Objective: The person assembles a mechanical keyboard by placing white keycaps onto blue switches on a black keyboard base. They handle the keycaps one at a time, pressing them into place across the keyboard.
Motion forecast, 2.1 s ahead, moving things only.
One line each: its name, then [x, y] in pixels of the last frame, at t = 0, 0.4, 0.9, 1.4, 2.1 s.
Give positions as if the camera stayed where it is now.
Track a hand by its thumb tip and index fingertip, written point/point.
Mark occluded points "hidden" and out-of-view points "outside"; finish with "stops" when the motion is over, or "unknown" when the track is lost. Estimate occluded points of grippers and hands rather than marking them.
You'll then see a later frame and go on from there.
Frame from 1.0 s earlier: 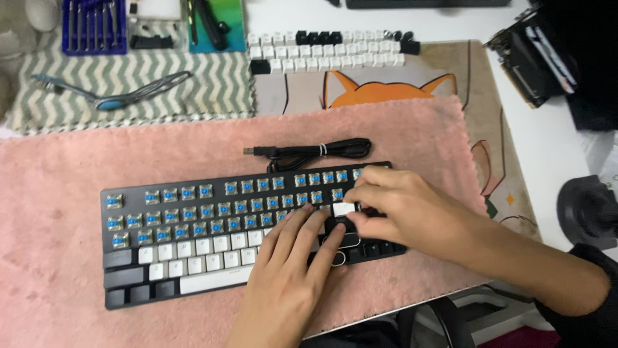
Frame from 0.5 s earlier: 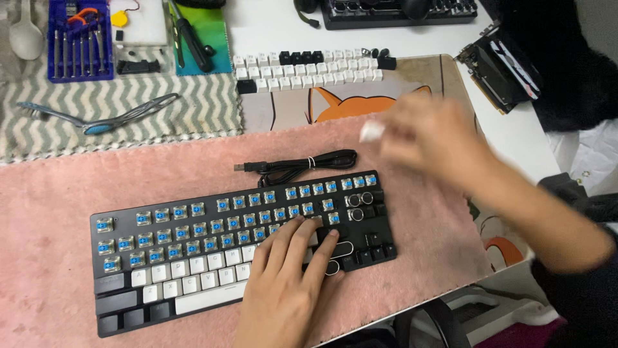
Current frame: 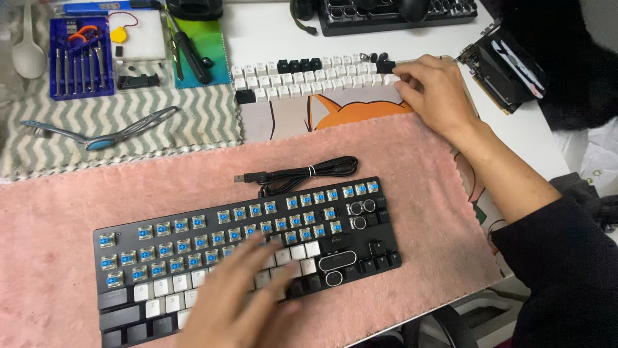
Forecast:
wide black keycap: [113, 299] [113, 299] [95, 314] [94, 316] [147, 201]
small white keycap: [141, 292] [141, 292] [141, 292] [139, 293] [250, 130]
left hand: [292, 303]/[298, 261] [139, 332]/[115, 292] [105, 326]/[106, 303] [86, 325]/[89, 323] [155, 214]/[147, 188]
right hand: [396, 84]/[393, 72] [397, 83]/[391, 61] [179, 306]/[164, 289] [133, 313]/[139, 293] [249, 139]/[251, 129]

